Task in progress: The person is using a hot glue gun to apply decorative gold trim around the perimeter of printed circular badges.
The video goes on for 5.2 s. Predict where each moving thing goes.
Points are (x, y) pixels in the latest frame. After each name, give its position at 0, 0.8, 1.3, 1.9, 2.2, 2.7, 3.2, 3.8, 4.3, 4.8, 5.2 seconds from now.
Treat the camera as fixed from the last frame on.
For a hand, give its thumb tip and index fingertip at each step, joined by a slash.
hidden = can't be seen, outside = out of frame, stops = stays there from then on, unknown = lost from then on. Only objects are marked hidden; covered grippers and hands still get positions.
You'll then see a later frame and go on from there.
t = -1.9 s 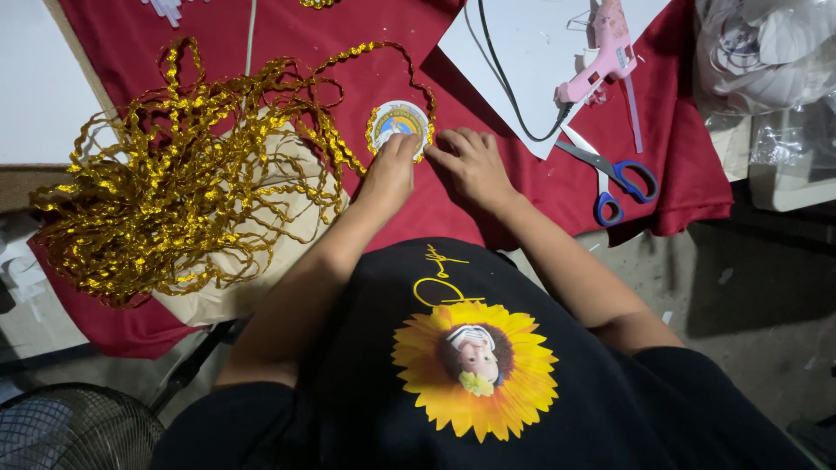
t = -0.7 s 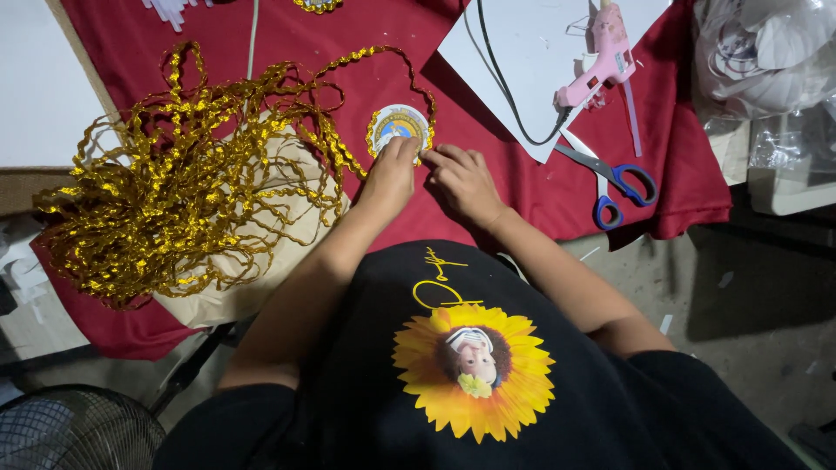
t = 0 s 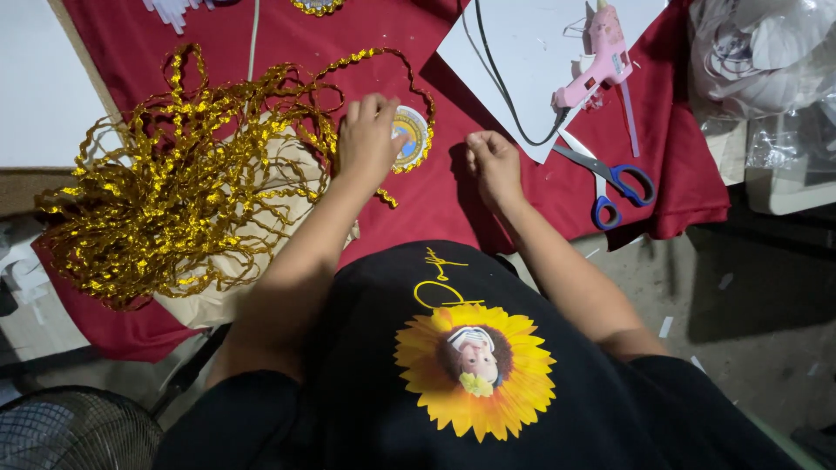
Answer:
round printed badge: (402, 138) (416, 150) (439, 158) (447, 155) (414, 139) (430, 151) (442, 154) (426, 149) (446, 161) stops
left hand: (405, 133)/(395, 107) (403, 121)/(400, 114) (422, 132)/(417, 127) (414, 132)/(411, 126) (401, 143)/(423, 146) (413, 145)/(435, 147) (427, 161)/(444, 154) (408, 152)/(430, 154) (427, 162)/(443, 158) (427, 159)/(440, 153) (421, 158)/(430, 154)
right hand: (472, 139)/(469, 146) (485, 145)/(470, 146) (483, 148)/(476, 158) (519, 130)/(511, 139) (546, 118)/(534, 147) (493, 130)/(487, 131) (465, 125)/(474, 115) (559, 105)/(547, 119) (479, 133)/(489, 125) (468, 128)/(475, 124) (461, 131)/(475, 127)

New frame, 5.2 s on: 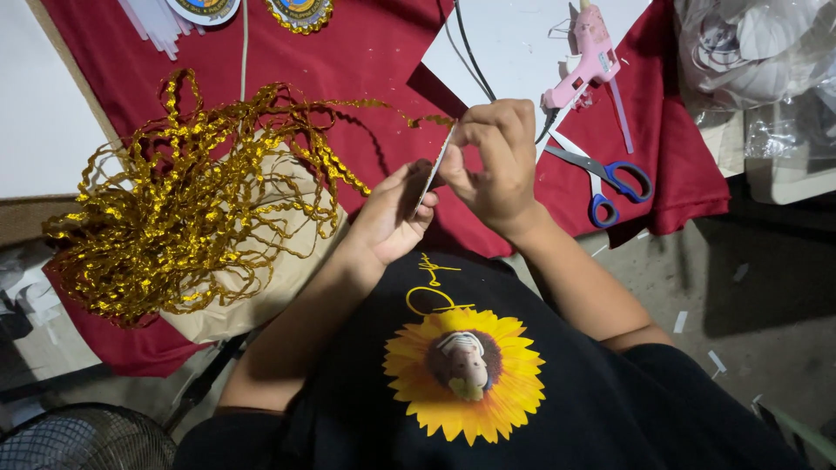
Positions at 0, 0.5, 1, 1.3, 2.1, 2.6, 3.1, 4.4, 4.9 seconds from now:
round printed badge: (435, 170) (434, 176) (423, 165) (427, 168) (438, 165) (443, 171) (439, 128) (444, 179) (421, 158)
left hand: (417, 170)/(425, 165) (416, 171)/(419, 167) (406, 168)/(421, 165) (410, 169)/(423, 165) (417, 167)/(428, 166) (423, 171)/(431, 167) (403, 156)/(403, 139) (361, 111)/(372, 94) (378, 105)/(378, 106)
right hand: (450, 143)/(462, 139) (461, 163)/(471, 158) (470, 144)/(475, 159) (471, 142)/(473, 148) (456, 144)/(468, 124) (488, 128)/(490, 136) (520, 102)/(507, 115) (460, 149)/(455, 150) (453, 131)/(453, 134)

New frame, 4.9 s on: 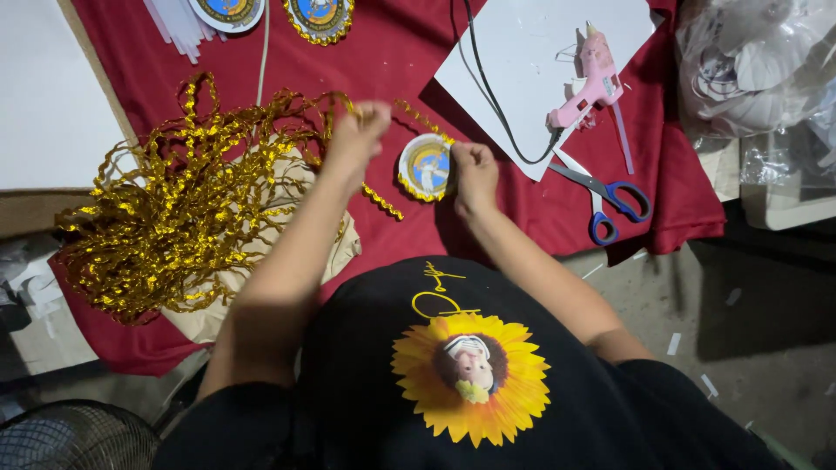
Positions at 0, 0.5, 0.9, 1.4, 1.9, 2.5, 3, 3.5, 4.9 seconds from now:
round printed badge: (427, 167) (400, 178) (376, 159) (351, 197) (360, 191) (363, 191) (363, 193) (366, 195) (335, 186)
left hand: (390, 113)/(390, 114) (376, 156)/(367, 152) (354, 149)/(345, 145) (350, 156)/(353, 156) (351, 163)/(347, 159) (352, 163)/(350, 158) (354, 165)/(352, 159) (357, 165)/(354, 161) (324, 140)/(339, 139)
right hand: (459, 143)/(459, 145) (460, 148)/(454, 163) (452, 160)/(450, 163) (409, 183)/(408, 168) (396, 157)/(398, 116) (408, 82)/(419, 39) (411, 102)/(416, 54) (425, 87)/(427, 52) (347, 196)/(334, 170)

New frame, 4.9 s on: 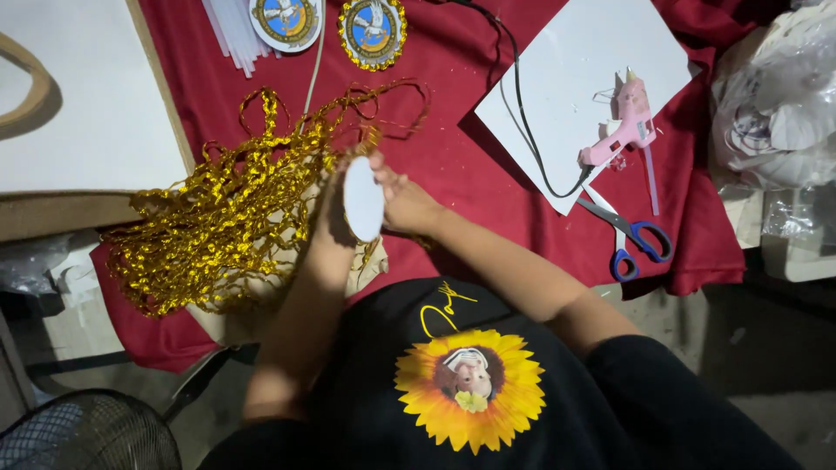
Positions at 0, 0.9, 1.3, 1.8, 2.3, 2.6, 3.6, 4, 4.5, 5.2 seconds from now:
round printed badge: (363, 198) (369, 157) (426, 161) (427, 176) (426, 175) (419, 165) (418, 153) stops
left hand: (358, 154)/(372, 155) (342, 115)/(335, 114) (437, 130)/(435, 120) (439, 145)/(450, 117) (440, 219)/(439, 189) (420, 201)/(424, 183) (461, 198)/(459, 187) (467, 209)/(472, 210) (448, 212)/(451, 207) (443, 196)/(436, 182)
right hand: (372, 208)/(362, 182) (485, 181)/(485, 170) (487, 177)/(482, 182) (482, 159)/(479, 164) (480, 153)/(481, 168) (482, 153)/(485, 172) (470, 184)/(477, 203) (472, 213)/(488, 217) (450, 232)/(463, 227) (465, 167)/(465, 158)

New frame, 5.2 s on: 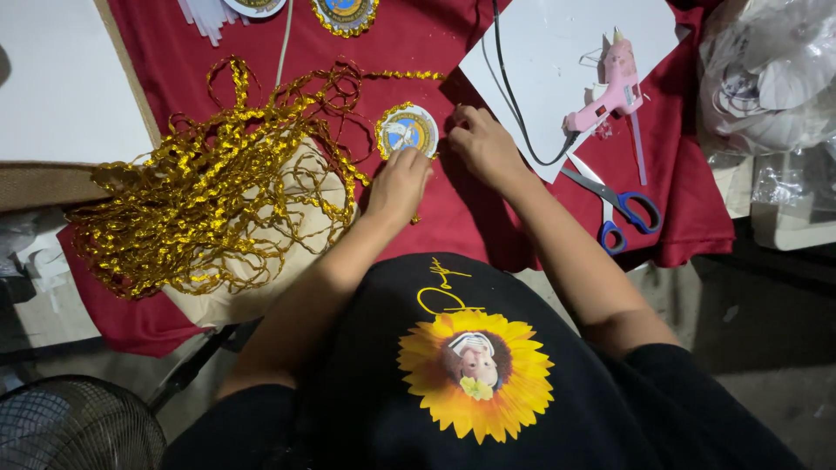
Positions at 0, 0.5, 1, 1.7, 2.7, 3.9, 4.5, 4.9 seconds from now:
round printed badge: (406, 133) (403, 134) (422, 151) (426, 157) hidden (429, 155) (431, 156) (425, 173)
bundle of gold trim: (206, 188) (205, 186) (200, 186) (203, 190) (241, 166) (275, 144) stops
pink hot glue gun: (615, 89) (615, 89) (615, 89) (615, 89) (615, 89) (664, 65) (682, 68) (641, 106)
left hand: (433, 177)/(425, 163) (415, 172)/(419, 157) (422, 192)/(427, 178) (332, 74)/(335, 62) (436, 175)/(429, 167) (412, 167)/(420, 169) (413, 168)/(421, 170) (415, 175)/(408, 178)
right hand: (454, 146)/(454, 138) (463, 154)/(461, 146) (505, 190)/(511, 169) (464, 249)/(457, 240) (418, 165)/(412, 150) (643, 89)/(658, 95) (653, 97)/(677, 87) (635, 140)/(630, 137)

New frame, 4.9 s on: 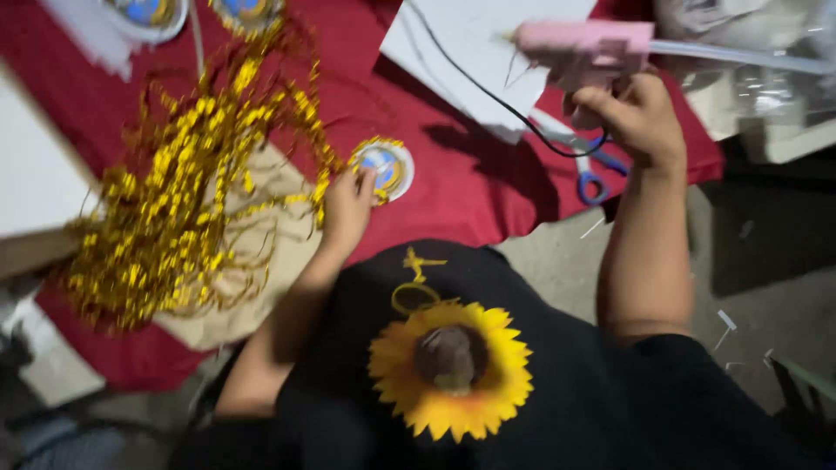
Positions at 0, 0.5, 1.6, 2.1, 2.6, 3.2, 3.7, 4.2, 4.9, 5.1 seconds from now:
round printed badge: (381, 170) (367, 158) (373, 157) stops
pink hot glue gun: (588, 52) (435, 153) (428, 162) (429, 159) (426, 161) (430, 157) (433, 154) (437, 150) (439, 142) (440, 139)
right hand: (586, 94)/(582, 90) (446, 169)/(445, 157) (436, 178)/(444, 161) (434, 176)/(441, 158) (433, 177)/(441, 159) (437, 174)/(444, 156) (439, 171)/(450, 156) (442, 165)/(451, 150) (445, 156)/(453, 145) (445, 153)/(456, 147)

